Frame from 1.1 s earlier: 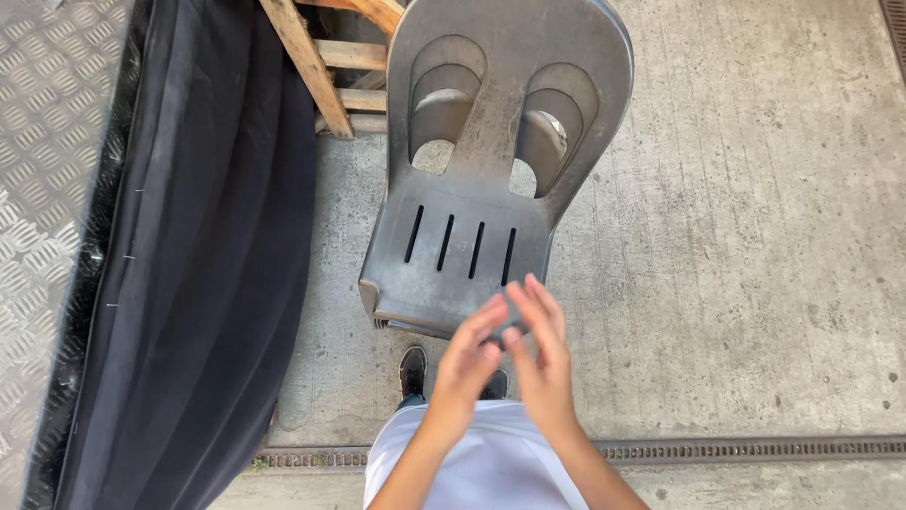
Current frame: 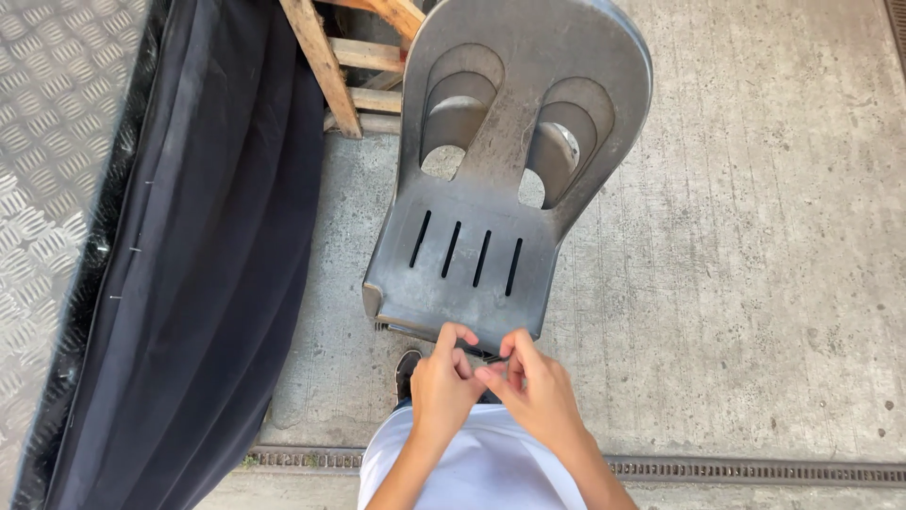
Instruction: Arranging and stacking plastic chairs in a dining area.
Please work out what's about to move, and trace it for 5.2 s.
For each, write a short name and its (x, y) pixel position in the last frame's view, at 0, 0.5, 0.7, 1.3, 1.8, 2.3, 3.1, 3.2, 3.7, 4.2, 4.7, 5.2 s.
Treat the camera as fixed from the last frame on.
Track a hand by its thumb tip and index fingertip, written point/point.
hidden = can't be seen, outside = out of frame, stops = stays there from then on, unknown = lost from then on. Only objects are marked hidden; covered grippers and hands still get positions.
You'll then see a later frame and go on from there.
left hand: (494, 365)/(469, 341) (491, 362)/(486, 308) (454, 335)/(432, 299) (485, 352)/(475, 367) (495, 360)/(493, 366) (515, 484)/(470, 450) (540, 421)/(532, 323) (551, 441)/(521, 311) (483, 349)/(489, 327) (525, 379)/(502, 380) (500, 362)/(480, 372) (538, 410)/(487, 280)
right hand: (481, 370)/(503, 355) (501, 421)/(514, 334) (516, 347)/(555, 291) (498, 370)/(512, 375) (507, 366)/(501, 345) (606, 460)/(562, 436) (536, 412)/(546, 339) (549, 423)/(591, 324) (544, 348)/(553, 309) (528, 356)/(522, 324) (508, 375)/(511, 361) (516, 390)/(544, 310)

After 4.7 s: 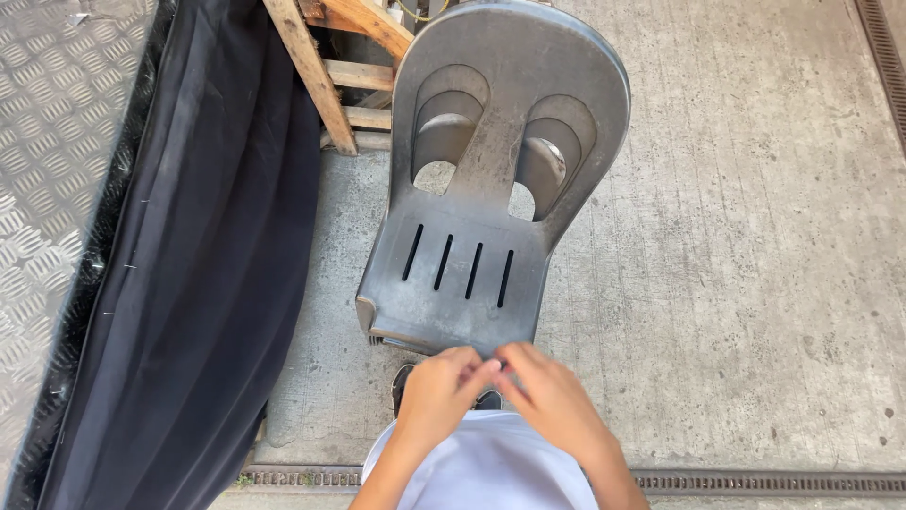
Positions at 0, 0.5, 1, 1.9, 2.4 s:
left hand: (490, 371)/(471, 382) (522, 415)/(471, 287) (474, 358)/(497, 329) (480, 395)/(479, 356) (479, 378)/(483, 336)
right hand: (498, 384)/(500, 370) (503, 397)/(527, 316) (528, 357)/(544, 314) (490, 399)/(493, 361) (566, 398)/(587, 324)

